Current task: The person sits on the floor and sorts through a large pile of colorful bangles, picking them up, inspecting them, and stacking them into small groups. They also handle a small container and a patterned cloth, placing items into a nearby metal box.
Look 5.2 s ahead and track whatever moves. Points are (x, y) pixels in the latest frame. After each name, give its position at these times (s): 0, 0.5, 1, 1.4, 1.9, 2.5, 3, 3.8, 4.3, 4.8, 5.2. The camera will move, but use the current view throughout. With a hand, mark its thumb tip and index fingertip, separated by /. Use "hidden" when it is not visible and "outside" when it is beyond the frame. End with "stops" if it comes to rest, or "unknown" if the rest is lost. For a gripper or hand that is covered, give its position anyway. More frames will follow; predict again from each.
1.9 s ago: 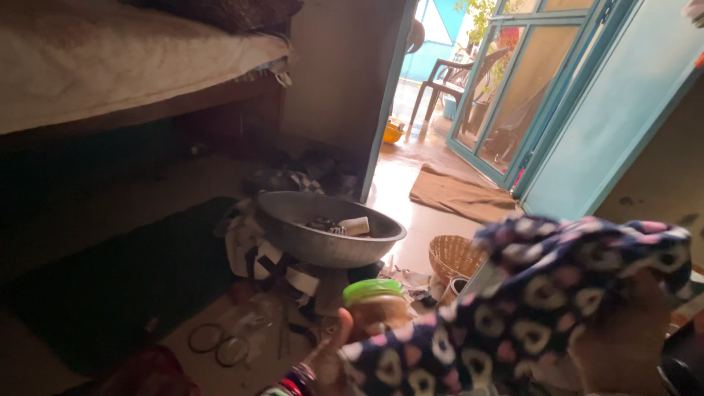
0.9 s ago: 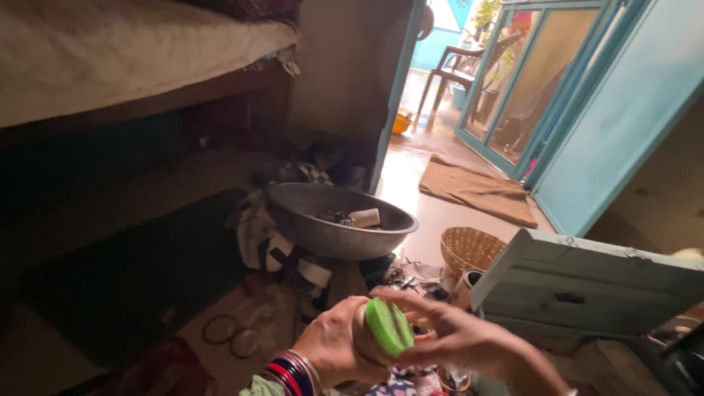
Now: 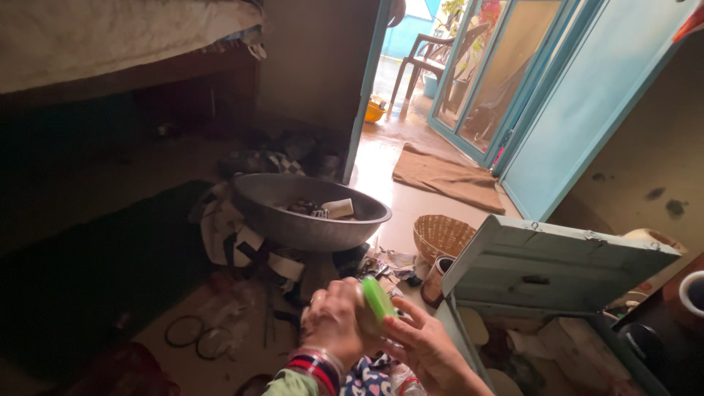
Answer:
jar with green lid: (371, 309) (416, 300) (497, 289) outside outside outside outside outside stops
left hand: (378, 337)/(355, 286) (434, 318)/(397, 283) (518, 318)/(469, 278) outside/(618, 361) outside outside outside outside outside outside outside
right hand: (387, 319)/(381, 299) (412, 346)/(426, 301) (482, 340)/(508, 313) outside/(626, 395) outside outside outside outside outside outside outside

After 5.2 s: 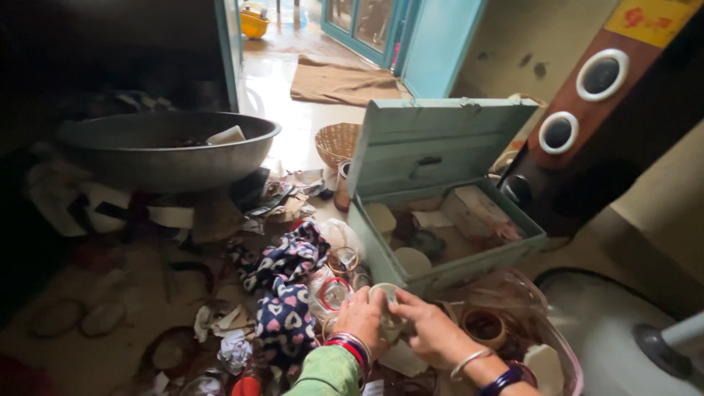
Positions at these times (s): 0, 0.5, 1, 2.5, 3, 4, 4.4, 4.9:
navy heart-patterned cloth: (284, 295) (279, 272) (355, 279) (304, 289) (304, 289) (304, 289) (304, 289) (321, 294)
pale green round container: (386, 309) (385, 306) hidden outside outside hidden hidden hidden
left hand: (376, 334)/(375, 291) (287, 297)/(280, 287) (392, 275)/(371, 243) outside/(639, 352) outside (597, 395)/(591, 354) (399, 339)/(406, 316) (276, 253)/(278, 250)
right hand: (411, 335)/(390, 306) (370, 331)/(408, 294) (401, 283)/(402, 262) outside outside outside (464, 365)/(452, 313) (371, 358)/(371, 315)

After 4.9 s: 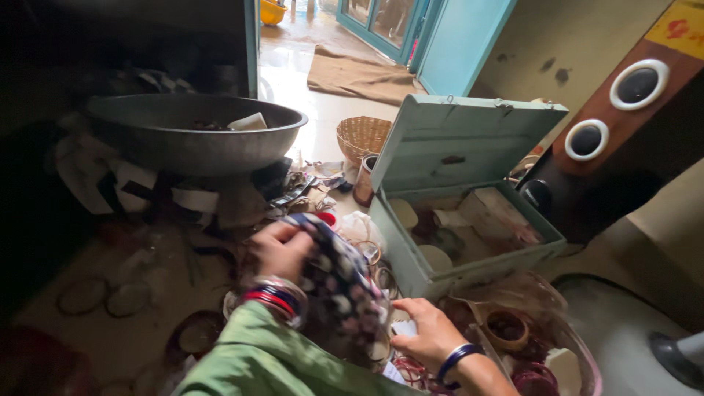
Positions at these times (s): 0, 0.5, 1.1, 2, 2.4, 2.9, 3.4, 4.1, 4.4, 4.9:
navy heart-patterned cloth: (336, 280) (236, 234) (203, 246) stops
set of copper-brown bangles: hidden hidden hidden hidden hidden hidden hidden (375, 330) (372, 323) (373, 311)
tan cardboard scrap: (325, 333) (325, 333) (325, 333) (325, 333) (320, 325) (317, 310) (315, 297) stops
left hand: (309, 234)/(310, 232) (203, 188)/(178, 177) (179, 183)/(163, 170) (310, 313)/(309, 310) (303, 376)/(304, 349) (284, 321)/(289, 312) (299, 344)/(299, 345) (295, 321)/(294, 316) (296, 295)/(289, 289) (332, 318)/(332, 315)
right hand: (393, 342)/(393, 301) (303, 325)/(306, 289) (189, 364)/(193, 351) (356, 349)/(355, 335) (347, 339)/(350, 319) (370, 314)/(371, 302) (353, 332)/(368, 326) (376, 326)/(382, 324) (384, 316)/(390, 314) (398, 302)/(400, 302)

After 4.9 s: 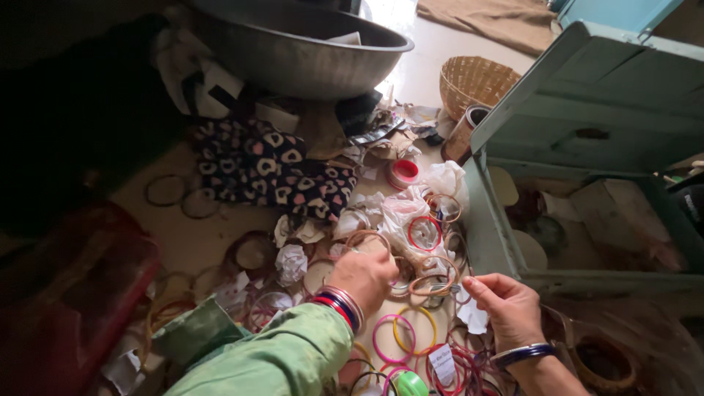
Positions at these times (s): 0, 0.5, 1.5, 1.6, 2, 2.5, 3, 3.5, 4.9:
set of copper-brown bangles: (435, 285) (447, 304) (453, 286) (449, 273) (409, 247) (323, 251) (284, 253) (277, 254) (290, 261)
left hand: (387, 279)/(388, 276) (390, 288)/(390, 288) (390, 251)/(388, 245) (388, 237)/(383, 233) (360, 219)/(349, 198) (326, 217)/(325, 213) (271, 221)/(287, 229) (253, 203)/(276, 219) (296, 229)/(295, 217)
right hand: (467, 283)/(468, 283) (455, 323)/(462, 318) (460, 278)/(458, 280) (457, 269)/(454, 272) (419, 249)/(420, 240) (353, 247)/(356, 230) (325, 389)/(319, 372) (325, 395)/(320, 387) (391, 285)/(390, 282)

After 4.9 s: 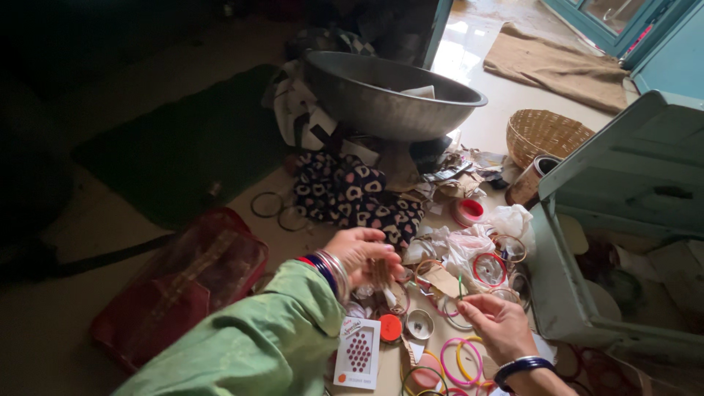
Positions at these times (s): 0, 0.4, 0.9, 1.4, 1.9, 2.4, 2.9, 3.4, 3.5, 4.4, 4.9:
set of copper-brown bangles: (377, 273) (357, 267) (337, 262) (315, 252) (320, 248) (325, 260) (343, 256) (353, 257) (349, 260) (366, 260) (394, 266)
thin green bangle: (461, 288) (445, 319) (463, 350) stops
thin red bangle: hidden hidden hidden hidden hidden hidden (383, 287) (383, 287) (383, 285) (425, 280) (407, 280)
left hand: (387, 246)/(383, 236) (361, 242)/(356, 232) (338, 234)/(337, 228) (310, 223)/(311, 221) (315, 221)/(319, 218) (323, 236)/(322, 230) (330, 215)/(340, 227) (352, 222)/(355, 231) (348, 224)/(354, 236) (367, 237)/(364, 228) (396, 243)/(384, 226)
right hand: (462, 308)/(460, 307) (448, 341)/(449, 337) (418, 283)/(416, 277) (395, 285)/(387, 262) (446, 266)/(451, 249) (379, 275)/(372, 258) (391, 296)/(394, 284) (392, 303)/(400, 298) (379, 306)/(385, 299) (427, 300)/(429, 296) (417, 270)/(413, 267)

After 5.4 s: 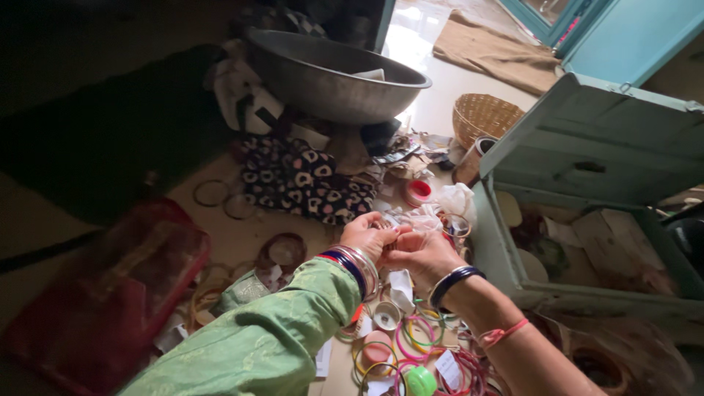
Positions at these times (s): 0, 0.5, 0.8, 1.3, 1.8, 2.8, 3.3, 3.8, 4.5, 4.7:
set of copper-brown bangles: (389, 236) (436, 249) (447, 251) (494, 246) (642, 341) (638, 395) stops
left hand: (395, 228)/(380, 214) (445, 236)/(444, 224) (451, 242)/(444, 230) (488, 231)/(487, 229) (614, 341)/(619, 324) (511, 359)/(538, 325) (389, 340)/(413, 320) (349, 282)/(369, 258) (345, 330)/(371, 306) (325, 306)/(340, 293)
right hand: (384, 257)/(379, 251) (438, 268)/(430, 263) (448, 260)/(438, 262) (491, 253)/(483, 246) (608, 345)/(618, 350) (574, 382)/(579, 353) (423, 394)/(431, 385) (404, 391)/(406, 380) (427, 339)/(427, 338) (422, 351)/(425, 346)

